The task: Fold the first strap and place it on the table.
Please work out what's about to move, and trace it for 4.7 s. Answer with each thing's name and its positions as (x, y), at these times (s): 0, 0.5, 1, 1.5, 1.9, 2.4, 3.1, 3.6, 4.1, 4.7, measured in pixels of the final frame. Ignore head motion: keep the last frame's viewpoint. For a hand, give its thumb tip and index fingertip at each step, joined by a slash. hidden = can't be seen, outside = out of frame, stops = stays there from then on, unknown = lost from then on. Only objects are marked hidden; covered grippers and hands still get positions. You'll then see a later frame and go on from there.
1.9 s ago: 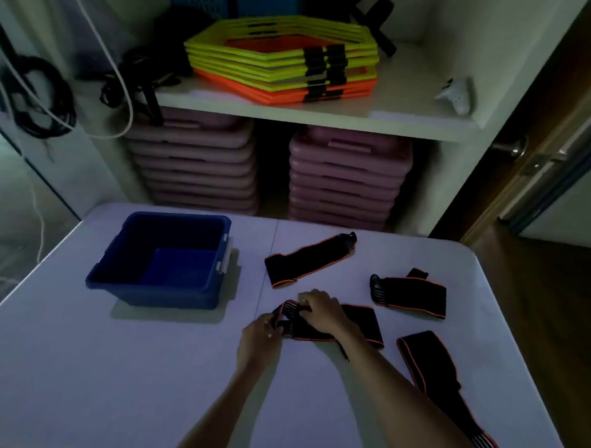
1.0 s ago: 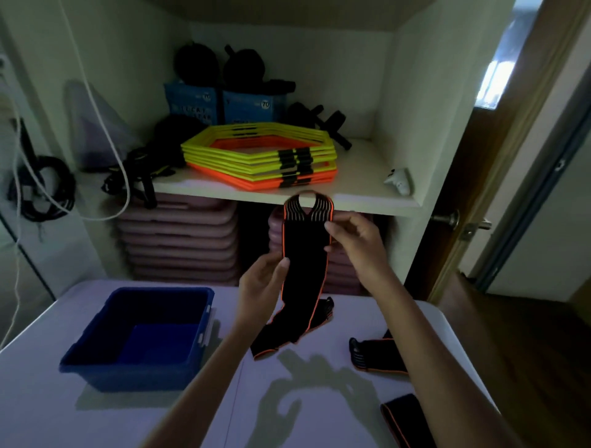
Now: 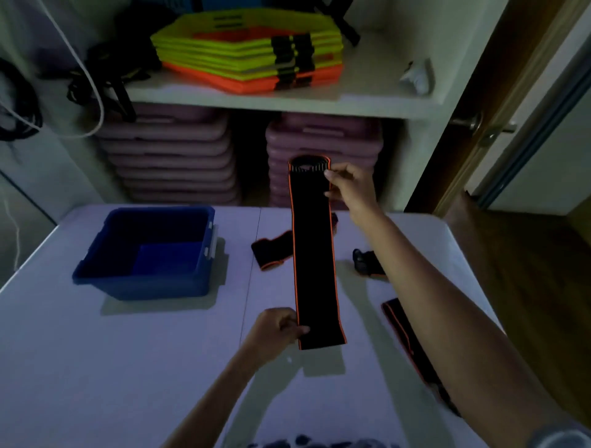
black strap with orange trim: (315, 254) (314, 314) (320, 313) (318, 300) (331, 245) stops
black strap with orange trim: (368, 263) (368, 263) (368, 263) (368, 263) (368, 263) (394, 250) (426, 177) (475, 45) (376, 174) (313, 320)
left hand: (307, 330)/(292, 335) (298, 367)/(288, 365) (303, 351)/(302, 328) (296, 275)/(301, 275) (320, 216)/(322, 226) (354, 260)/(360, 257) (428, 153)/(430, 144) (416, 152)/(416, 159) (340, 255)/(342, 252) (297, 382)/(287, 378)
right hand: (327, 173)/(328, 172) (333, 272)/(331, 270) (317, 334)/(319, 309) (329, 268)/(325, 267) (366, 229)/(359, 225) (363, 286)/(372, 278) (466, 147)/(460, 149) outside (416, 90)/(421, 87) (330, 264)/(330, 263)

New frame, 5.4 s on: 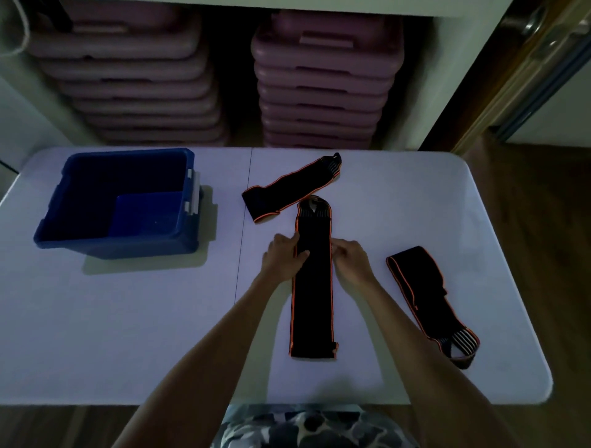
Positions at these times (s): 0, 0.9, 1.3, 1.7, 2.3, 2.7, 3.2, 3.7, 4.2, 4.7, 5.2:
black strap with orange trim: (313, 280) (312, 282) (312, 280) (311, 275) (311, 264) (312, 260) (313, 264) (311, 268) (308, 265) (308, 281) (303, 279)
black strap with orange trim: (313, 277) (312, 280) (312, 279) (311, 275) (311, 264) (312, 260) (313, 264) (311, 268) (308, 265) (308, 281) (303, 279)
left hand: (306, 252)/(297, 234) (293, 328)/(295, 312) (303, 346)/(307, 328) (301, 341)/(301, 327) (296, 301)/(293, 293) (297, 311)/(295, 292) (300, 282)/(291, 280) (301, 302)/(296, 287) (301, 286)/(294, 269) (297, 293)/(292, 288) (292, 288)/(291, 271)
right hand: (341, 255)/(318, 238) (336, 323)/(334, 317) (321, 347)/(323, 338) (320, 345)/(323, 327) (325, 306)/(324, 301) (325, 318)/(323, 294) (327, 287)/(330, 286) (323, 301)/(323, 291) (318, 290)/(325, 269) (316, 298)/(322, 291) (313, 292)/(317, 280)

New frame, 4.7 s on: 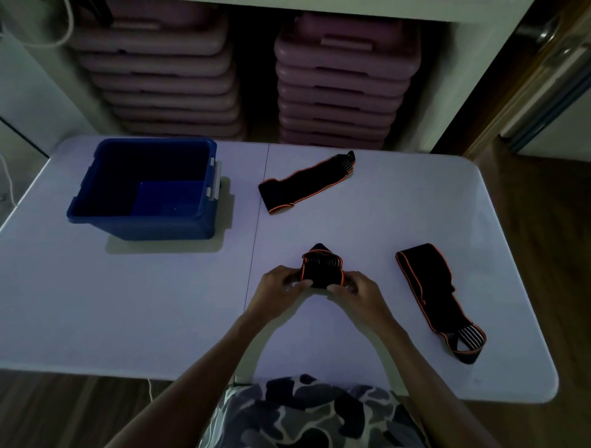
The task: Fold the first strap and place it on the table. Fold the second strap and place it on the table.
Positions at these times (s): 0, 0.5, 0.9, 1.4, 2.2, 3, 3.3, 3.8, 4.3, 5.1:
black strap with orange trim: (321, 268) (318, 265) (223, 266) (113, 259) stops
black strap with orange trim: (321, 268) (318, 265) (223, 266) (113, 259) stops
black strap with orange trim: (438, 300) (438, 300) (438, 300) (438, 300) (438, 300) (433, 291) (457, 309) (487, 269) (565, 183) (321, 279)
left hand: (309, 280)/(303, 276) (305, 276)/(304, 260) (214, 283)/(208, 264) (105, 278)/(101, 268) (295, 275)/(301, 275) (477, 325)/(487, 328) (527, 302)/(517, 299) (548, 218)/(551, 223) (492, 212)/(490, 214) (304, 324)/(296, 327)
right hand: (328, 286)/(333, 280) (325, 280)/(329, 270) (239, 288)/(233, 268) (132, 274)/(133, 253) (326, 298)/(318, 293) (484, 350)/(480, 353) (553, 333)/(559, 331) (574, 267)/(580, 270) outside (342, 208)/(342, 207)

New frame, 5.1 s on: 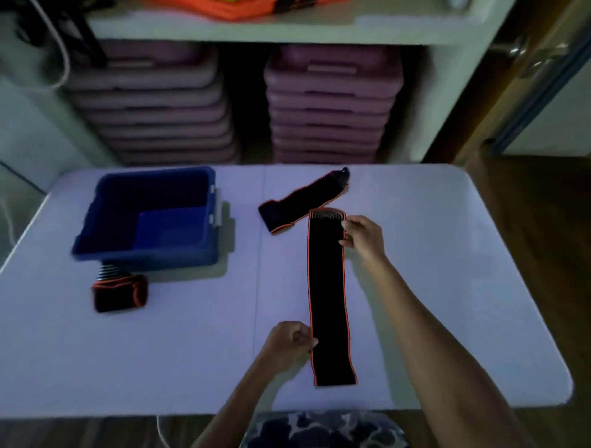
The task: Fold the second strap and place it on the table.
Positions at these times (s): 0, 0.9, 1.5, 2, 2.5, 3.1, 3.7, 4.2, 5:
black strap with orange trim: (330, 297) (325, 294) (331, 317) stops
black strap with orange trim: (303, 200) (303, 200) (310, 204) (329, 177) (373, 61) (361, 67) (404, 45) (367, 174) (326, 297)
left hand: (316, 344)/(308, 348) (310, 249)/(313, 252) (325, 184)/(321, 183) (330, 139)/(329, 139) (374, 55)/(358, 16) outside (369, 97)/(375, 97) (348, 228)/(349, 227) (311, 351)/(312, 349)
right hand: (344, 224)/(343, 223) (337, 247)/(332, 246) (343, 192)/(342, 197) (362, 148)/(359, 150) (379, 23)/(375, 18) outside outside (392, 74)/(391, 69) (336, 247)/(332, 250)

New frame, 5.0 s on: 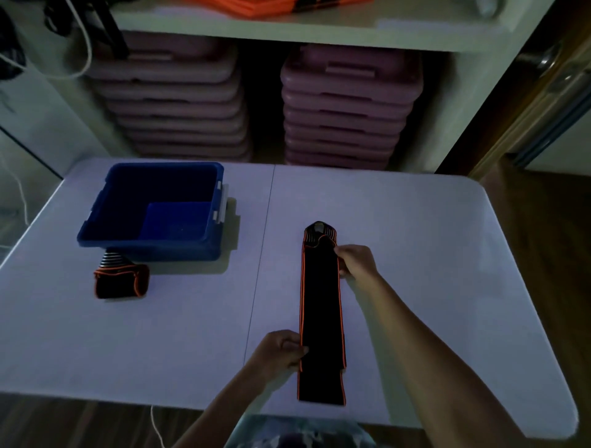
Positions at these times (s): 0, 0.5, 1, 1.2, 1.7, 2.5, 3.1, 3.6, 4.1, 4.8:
black strap with orange trim: (321, 333) (321, 333) (321, 333) (321, 333) (321, 333) (321, 333) (321, 333) (322, 319) (321, 326) (319, 309)
black strap with orange trim: (322, 303) (323, 300) (323, 291) (323, 293) (320, 292) (318, 296) (318, 308) (320, 309) (319, 318) (320, 307)
left hand: (302, 356)/(303, 355) (304, 308)/(308, 312) (301, 281)/(303, 280) (305, 255)/(305, 257) (304, 248)/(296, 256) (309, 332)/(298, 347) (294, 345)/(293, 338) (300, 364)/(312, 356) (310, 384)/(312, 359) (314, 307)/(300, 274)
right hand: (337, 253)/(333, 256) (336, 256)/(336, 261) (337, 251)/(331, 249) (333, 247)/(329, 248) (343, 265)/(341, 275) (337, 340)/(337, 343) (346, 347)/(344, 344) (346, 366)/(335, 355) (334, 385)/(331, 361) (327, 294)/(335, 271)

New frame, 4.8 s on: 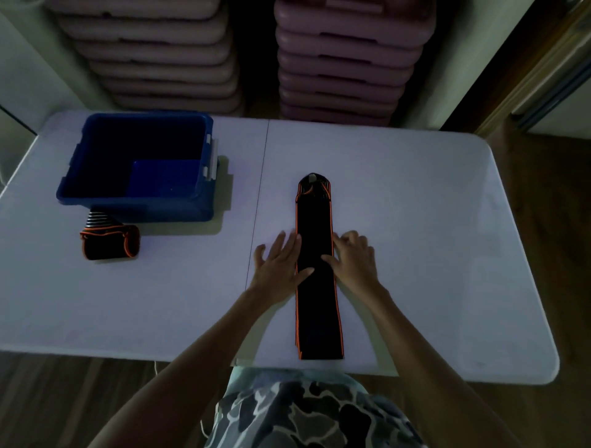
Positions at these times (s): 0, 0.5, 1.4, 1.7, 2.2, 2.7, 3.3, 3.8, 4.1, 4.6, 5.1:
black strap with orange trim: (317, 268) (314, 241) (315, 231) (314, 232) (312, 235) (312, 223) (312, 222) (314, 213) stops
black strap with orange trim: (317, 268) (315, 243) (315, 235) (315, 237) (314, 238) (314, 224) (315, 222) (317, 214) (317, 213) (313, 218) (313, 217)
left hand: (311, 267)/(297, 236) (300, 275)/(295, 245) (299, 281)/(287, 300) (302, 284)/(294, 281) (301, 311)/(301, 291) (299, 256)/(292, 258) (297, 274)/(299, 261) (301, 237)/(292, 234) (302, 235)/(295, 234) (304, 249)/(297, 247) (296, 235)/(299, 227)
right hand: (324, 255)/(332, 233) (327, 267)/(332, 248) (332, 283)/(328, 291) (329, 282)/(335, 285) (324, 313)/(328, 286) (323, 259)/(327, 255) (328, 279)/(328, 257) (328, 245)/(330, 234) (326, 250)/(332, 235) (327, 246)/(333, 257) (321, 242)/(326, 224)

